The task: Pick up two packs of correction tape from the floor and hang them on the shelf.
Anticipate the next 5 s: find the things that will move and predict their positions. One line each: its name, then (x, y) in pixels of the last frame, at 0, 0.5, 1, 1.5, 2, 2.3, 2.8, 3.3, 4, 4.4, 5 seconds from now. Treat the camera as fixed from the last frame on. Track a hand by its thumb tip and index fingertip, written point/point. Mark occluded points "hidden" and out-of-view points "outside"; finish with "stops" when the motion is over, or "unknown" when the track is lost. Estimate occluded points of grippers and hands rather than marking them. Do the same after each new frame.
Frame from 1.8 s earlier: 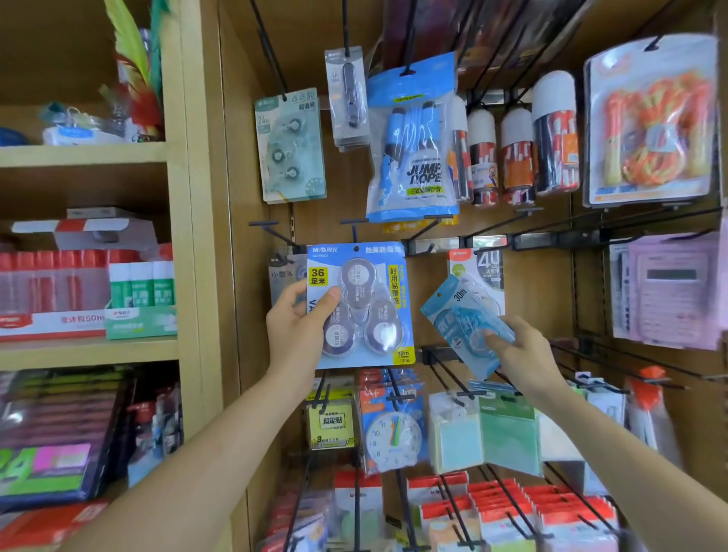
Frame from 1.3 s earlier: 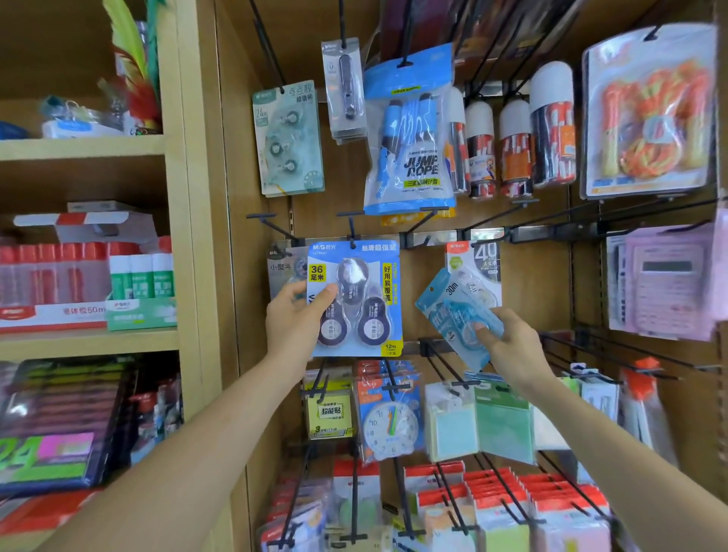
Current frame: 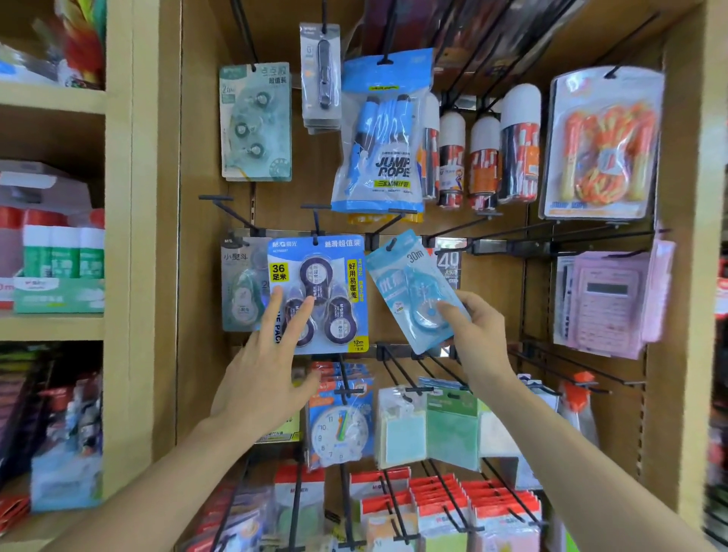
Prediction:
blue correction tape value pack: (317, 294) (320, 293) (319, 293) (302, 289) stops
teal correction tape pack: (416, 290) (393, 285) (382, 297) stops
left hand: (322, 369)/(306, 296) (334, 372)/(311, 297) (324, 370)/(310, 299) (323, 544)/(326, 521) outside outside outside outside outside outside outside
right hand: (441, 300)/(439, 295) (404, 296)/(410, 299) (428, 321)/(427, 315) outside/(422, 536) outside outside outside outside outside outside outside

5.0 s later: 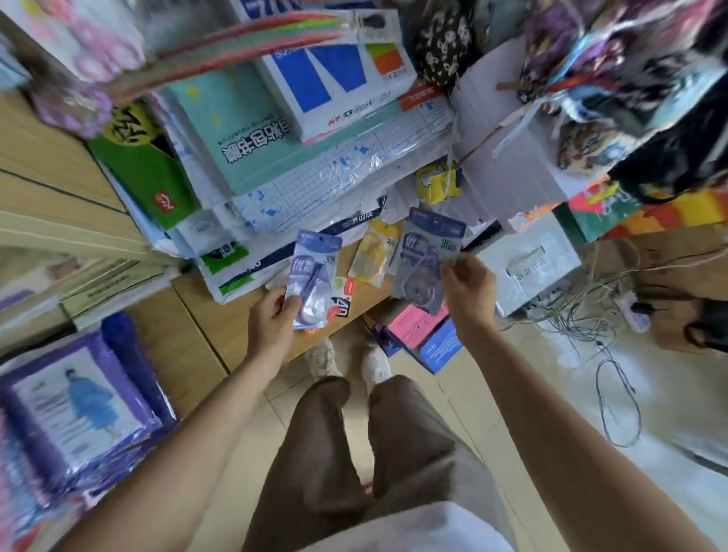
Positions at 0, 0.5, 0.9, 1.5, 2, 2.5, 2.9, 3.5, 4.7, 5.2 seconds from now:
purple 30m correction tape pack: (312, 279) (371, 208) outside hidden hidden hidden hidden hidden hidden hidden
purple 30m correction tape pack: (428, 259) (541, 188) outside hidden hidden hidden hidden hidden hidden hidden
left hand: (297, 298)/(301, 299) (335, 238)/(328, 263) outside unknown
right hand: (445, 266)/(448, 279) (544, 188)/(559, 198) outside unknown

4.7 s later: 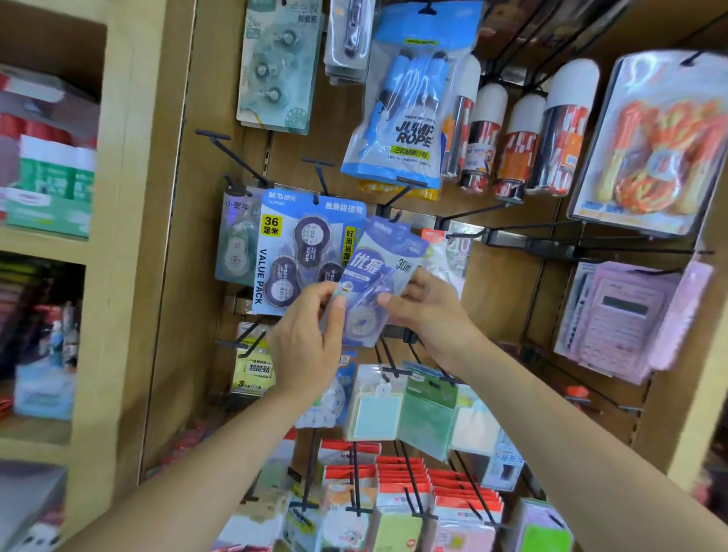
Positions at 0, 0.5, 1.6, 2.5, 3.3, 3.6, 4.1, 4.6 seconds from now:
purple 30m correction tape pack: (375, 280) (413, 293) (396, 265) (381, 263) (380, 264) (377, 269) (377, 269) hidden
left hand: (338, 296)/(335, 290) (344, 355)/(341, 338) (329, 371)/(333, 352) (327, 371)/(343, 312) (327, 370)/(319, 354) (328, 373)/(319, 358) outside outside
right hand: (375, 300)/(383, 278) (417, 301)/(426, 278) (405, 263)/(407, 244) (375, 294)/(383, 248) (383, 293)/(377, 254) (398, 335)/(393, 319) outside outside

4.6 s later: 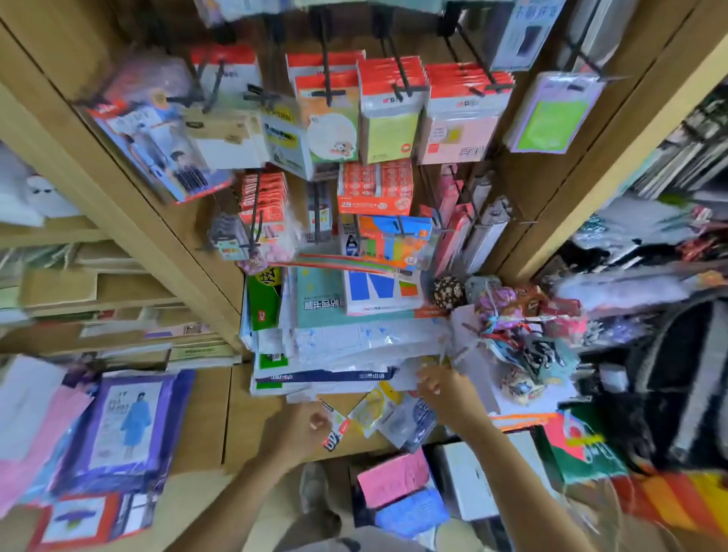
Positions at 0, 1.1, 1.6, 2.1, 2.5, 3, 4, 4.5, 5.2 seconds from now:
yellow correction tape pack: (374, 409) (378, 404) (376, 405) (371, 418) (363, 424) (314, 363) outside outside hidden
purple 30m correction tape pack: (421, 426) (428, 417) (422, 417) (432, 430) (433, 430) (436, 388) outside outside outside
left hand: (330, 423)/(327, 428) (370, 428)/(362, 415) (376, 433)/(360, 415) (370, 428)/(360, 413) (363, 434)/(355, 422) (316, 385)/(300, 373) (235, 10)/outside outside unknown
right hand: (423, 389)/(416, 380) (417, 431)/(426, 432) (410, 430)/(417, 432) (429, 442)/(432, 444) (434, 445)/(437, 449) (441, 407)/(444, 400) outside outside outside

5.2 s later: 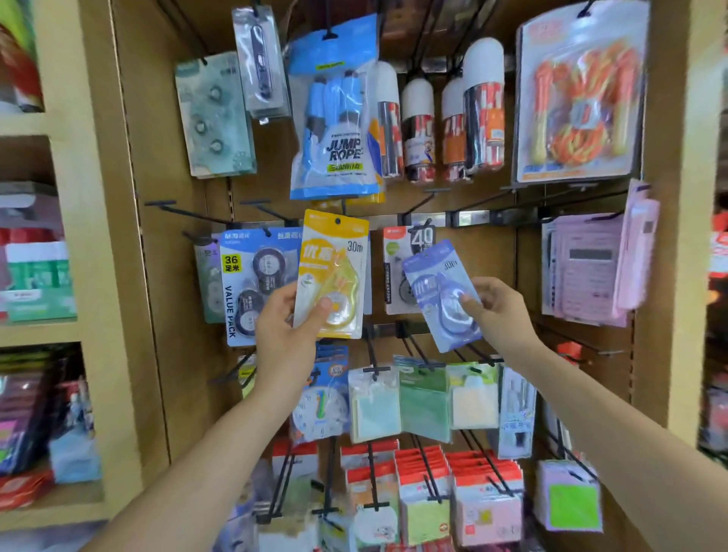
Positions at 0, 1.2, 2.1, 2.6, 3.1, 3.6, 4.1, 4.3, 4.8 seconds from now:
yellow correction tape pack: (332, 274) (336, 269) (342, 291) (333, 267) (339, 273) (354, 264) (356, 268) (363, 275) (363, 275)
purple 30m correction tape pack: (444, 296) (429, 303) (429, 303) (428, 303) (428, 302) (430, 303) (430, 304) (424, 296) (387, 286)
left hand: (327, 298)/(314, 281) (330, 295)/(322, 282) (342, 323)/(333, 311) (338, 297)/(331, 290) (345, 320)/(335, 292) (370, 309)/(361, 254) (380, 305)/(373, 269) (403, 313)/(383, 285) (382, 316)/(367, 286)
right hand: (461, 294)/(462, 287) (445, 299)/(452, 293) (443, 300)/(452, 293) (444, 299)/(451, 294) (443, 300)/(452, 293) (445, 300)/(454, 293) (446, 301)/(454, 295) (444, 300)/(447, 295) (424, 316)/(421, 330)

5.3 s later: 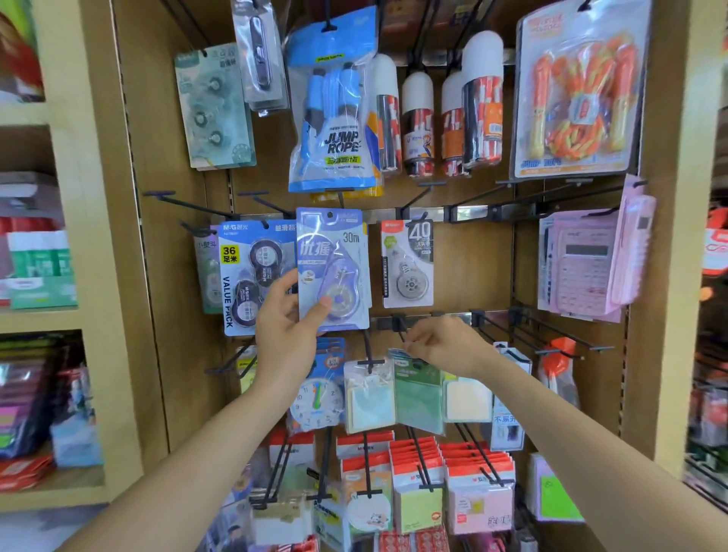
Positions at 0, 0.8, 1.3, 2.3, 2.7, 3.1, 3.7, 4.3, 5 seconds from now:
left hand: (328, 298)/(309, 272) (339, 302)/(317, 273) (360, 316)/(358, 277) (364, 344)/(356, 319) (373, 503)/(365, 486) outside outside outside outside
right hand: (403, 344)/(406, 349) (401, 343)/(405, 346) (401, 342)/(407, 349) (410, 345)/(411, 347) (425, 359)/(417, 357) outside outside outside outside

